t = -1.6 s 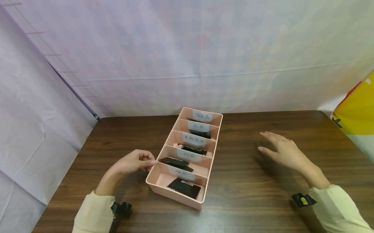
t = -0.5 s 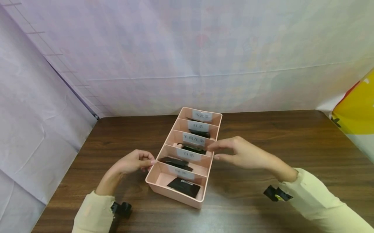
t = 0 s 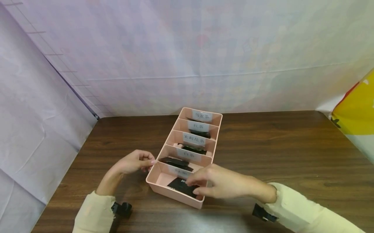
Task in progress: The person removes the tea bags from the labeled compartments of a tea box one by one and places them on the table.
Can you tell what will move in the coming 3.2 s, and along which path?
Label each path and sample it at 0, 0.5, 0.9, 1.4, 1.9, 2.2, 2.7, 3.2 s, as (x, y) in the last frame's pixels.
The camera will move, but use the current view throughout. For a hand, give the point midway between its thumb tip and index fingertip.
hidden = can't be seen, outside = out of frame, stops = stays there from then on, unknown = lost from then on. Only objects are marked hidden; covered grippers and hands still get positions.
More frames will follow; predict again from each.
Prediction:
orange and black tea bag: (183, 188) (182, 187) (182, 187) (182, 189) (182, 190) (183, 191) (185, 183) (197, 158)
right hand: (196, 187) (195, 194) (196, 197) (197, 195) (198, 195) (197, 191) (201, 173) (215, 147)

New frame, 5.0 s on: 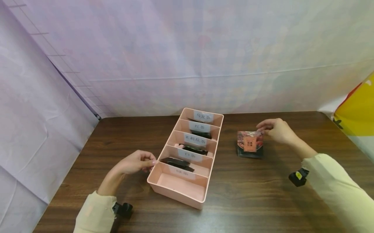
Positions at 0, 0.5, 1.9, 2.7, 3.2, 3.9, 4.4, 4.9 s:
orange and black tea bag: (250, 144) (246, 150) (243, 145) (238, 132) (237, 128) stops
right hand: (263, 129) (261, 131) (250, 143) (245, 129) (243, 125) (244, 124) (241, 121) (233, 126)

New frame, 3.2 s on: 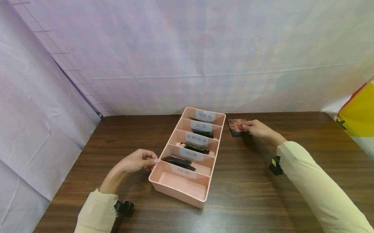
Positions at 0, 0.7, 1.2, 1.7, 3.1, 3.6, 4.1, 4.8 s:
white and black tea bag: (178, 160) (178, 160) (178, 160) (178, 160) (178, 160) (178, 161) (183, 159) (193, 154)
right hand: (245, 124) (246, 124) (243, 121) (235, 126) (198, 164) (195, 165) (197, 158) (206, 143)

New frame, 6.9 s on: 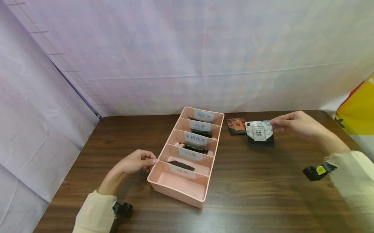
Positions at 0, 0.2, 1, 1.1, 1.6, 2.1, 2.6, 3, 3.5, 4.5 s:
white and black tea bag: hidden (263, 134) (267, 139) (266, 141) (266, 141) (265, 141) (263, 137) (262, 131) (260, 127) (258, 125)

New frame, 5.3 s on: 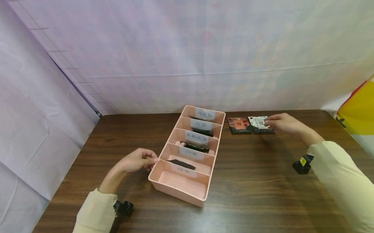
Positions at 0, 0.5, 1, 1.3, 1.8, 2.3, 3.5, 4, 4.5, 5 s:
orange and black tea bag: (182, 164) (182, 164) (182, 164) (182, 164) (182, 164) (182, 164) (182, 165) (183, 166) (187, 166) (190, 156)
right hand: (267, 120) (257, 121) (244, 126) (233, 132) (215, 148) (202, 168) (201, 172) (203, 171) (205, 163) (210, 149)

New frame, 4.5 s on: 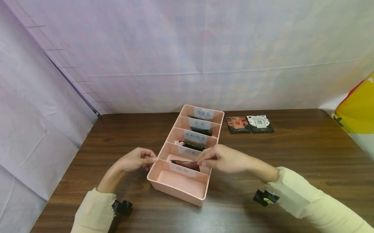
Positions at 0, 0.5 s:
orange and black tea bag: (186, 165) (189, 155)
right hand: (204, 162) (209, 148)

